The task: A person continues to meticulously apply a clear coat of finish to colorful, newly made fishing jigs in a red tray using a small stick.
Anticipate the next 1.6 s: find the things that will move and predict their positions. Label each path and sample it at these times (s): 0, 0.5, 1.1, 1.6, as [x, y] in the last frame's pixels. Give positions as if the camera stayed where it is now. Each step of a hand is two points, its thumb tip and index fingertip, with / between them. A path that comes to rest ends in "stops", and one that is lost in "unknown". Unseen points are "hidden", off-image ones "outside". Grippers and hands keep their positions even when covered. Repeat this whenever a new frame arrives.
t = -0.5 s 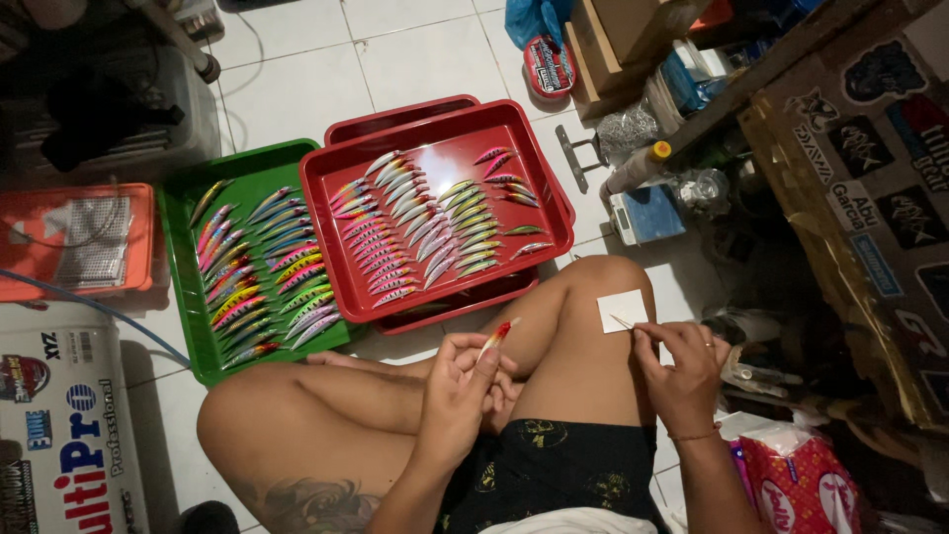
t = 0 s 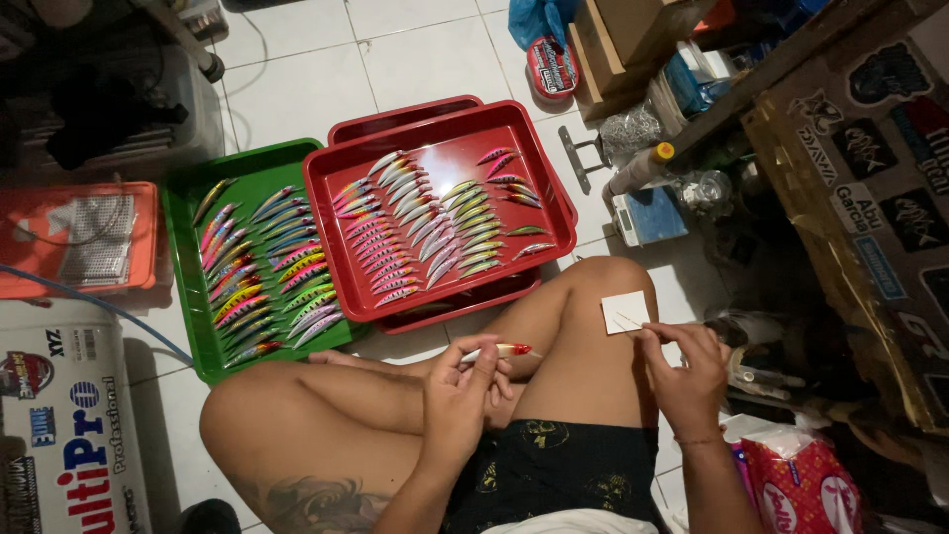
white fishing lure with red head: [498, 352] [515, 363] stops
small thin wooden stick: [632, 329] [609, 346] [572, 373] [570, 374]
left hand: [490, 347]/[500, 341] [513, 359]/[517, 357] stops
right hand: [643, 334]/[645, 329] [600, 381]/[603, 370] [589, 381]/[588, 372] [604, 384]/[590, 381]

